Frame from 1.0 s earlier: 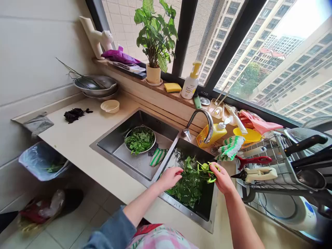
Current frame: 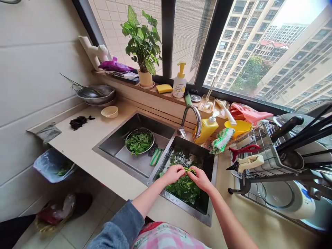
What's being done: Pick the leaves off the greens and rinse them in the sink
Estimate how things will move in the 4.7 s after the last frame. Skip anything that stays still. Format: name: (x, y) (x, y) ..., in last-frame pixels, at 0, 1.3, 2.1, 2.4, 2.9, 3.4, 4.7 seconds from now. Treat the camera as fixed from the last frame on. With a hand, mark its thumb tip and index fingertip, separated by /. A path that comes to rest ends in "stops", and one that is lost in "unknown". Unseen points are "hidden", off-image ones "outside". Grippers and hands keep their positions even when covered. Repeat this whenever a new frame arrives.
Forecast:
leafy green sprig: (188, 171) (180, 170) (183, 173) (181, 174) (181, 176) (179, 175) (184, 180)
left hand: (186, 172)/(186, 175) (176, 158)/(177, 160) (184, 170)/(181, 173) (183, 171)/(180, 173) (183, 168)/(181, 172) (184, 174)/(181, 176) (181, 181)/(181, 178)
right hand: (188, 173)/(189, 176) (185, 176)/(183, 174) (183, 177)/(184, 179) (185, 173)/(182, 169) (185, 175)/(186, 176) (191, 168)/(189, 172) (184, 176)/(185, 182)

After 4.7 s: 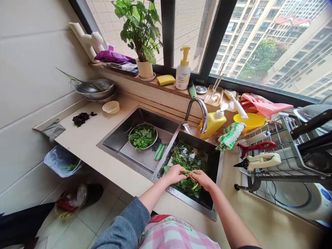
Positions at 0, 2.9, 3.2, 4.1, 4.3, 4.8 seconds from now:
right hand: (189, 173)/(190, 178) (95, 149)/(96, 148) (188, 176)/(190, 174) (191, 155)/(190, 155) (191, 155)/(191, 157) (180, 174)/(180, 178)

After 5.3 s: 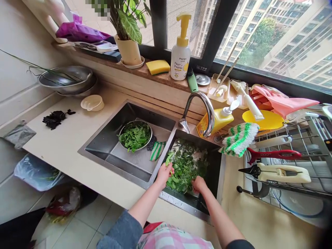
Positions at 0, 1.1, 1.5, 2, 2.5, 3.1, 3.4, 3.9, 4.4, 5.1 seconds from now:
small bunch of green stems: (169, 163) (164, 165) (161, 164) (167, 174) (177, 184) (153, 141) (127, 139) hidden hidden hidden
left hand: (174, 163)/(172, 165) (170, 166)/(168, 167) (168, 165)/(166, 165) (173, 171)/(171, 172) (180, 176)/(179, 179) (148, 149)/(148, 150) (132, 139)/(129, 137) (137, 158)/(139, 157) (154, 176)/(156, 175) (174, 173)/(179, 172)

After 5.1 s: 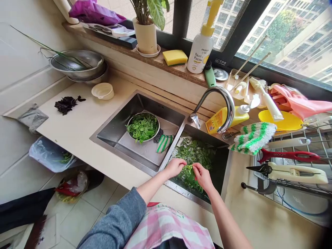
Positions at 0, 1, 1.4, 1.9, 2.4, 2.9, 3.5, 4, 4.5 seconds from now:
leafy green sprig: (189, 169) (189, 169) (188, 165) (185, 163) (185, 167) (191, 171) (191, 167) (186, 170) (181, 164)
left hand: (183, 165)/(187, 165) (182, 169)/(186, 168) (186, 165)/(184, 161) (180, 159)/(179, 158) (183, 163)/(181, 162) (192, 171)/(196, 169) (186, 167)/(189, 167) (188, 167)/(189, 167) (181, 159)/(184, 158)
right hand: (194, 167)/(192, 166) (194, 170)/(192, 174) (190, 171)/(188, 170) (194, 170)/(193, 171) (191, 170)/(190, 172) (193, 171)/(191, 173) (197, 165)/(196, 167) (191, 167)/(189, 169) (189, 166)/(190, 166)

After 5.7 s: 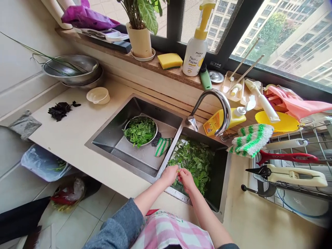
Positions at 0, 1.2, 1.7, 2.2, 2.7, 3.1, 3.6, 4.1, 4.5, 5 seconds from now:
leafy green sprig: (178, 171) (191, 171) (186, 175) (184, 177) (182, 173) (180, 175) (188, 180) (184, 178) (171, 167) (135, 135)
left hand: (178, 174)/(180, 175) (189, 170)/(189, 169) (187, 167)/(183, 167) (190, 174)/(187, 176) (178, 159)/(180, 162) (181, 162)/(182, 164) (191, 180)/(190, 182) (189, 168)/(189, 168) (172, 153)/(174, 153) (138, 126)/(136, 126)
right hand: (181, 170)/(180, 172) (202, 169)/(203, 166) (195, 168)/(194, 166) (192, 168)/(190, 170) (202, 167)/(202, 168) (198, 167)/(200, 170) (198, 164)/(198, 166) (205, 166)/(205, 166) (209, 167)/(210, 167) (191, 179)/(192, 177)

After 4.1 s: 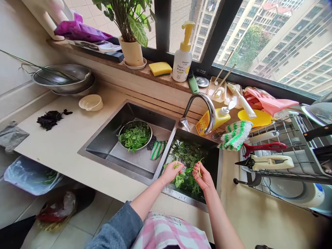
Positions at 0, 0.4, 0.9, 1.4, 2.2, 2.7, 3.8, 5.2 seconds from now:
leafy green sprig: (179, 176) (167, 166) (130, 139) hidden hidden hidden hidden hidden
left hand: (184, 166)/(184, 167) (166, 153)/(169, 153) (133, 130)/(131, 131) (135, 126)/(136, 123) (174, 171)/(177, 171) (185, 178)/(185, 170) (180, 168)/(180, 168) (181, 171)/(179, 173)
right hand: (199, 163)/(199, 164) (202, 164)/(203, 165) (187, 178)/(188, 176) (175, 168)/(179, 170) (186, 173)/(189, 175) (187, 167)/(189, 173) (180, 171)/(187, 166) (181, 175)/(179, 178)

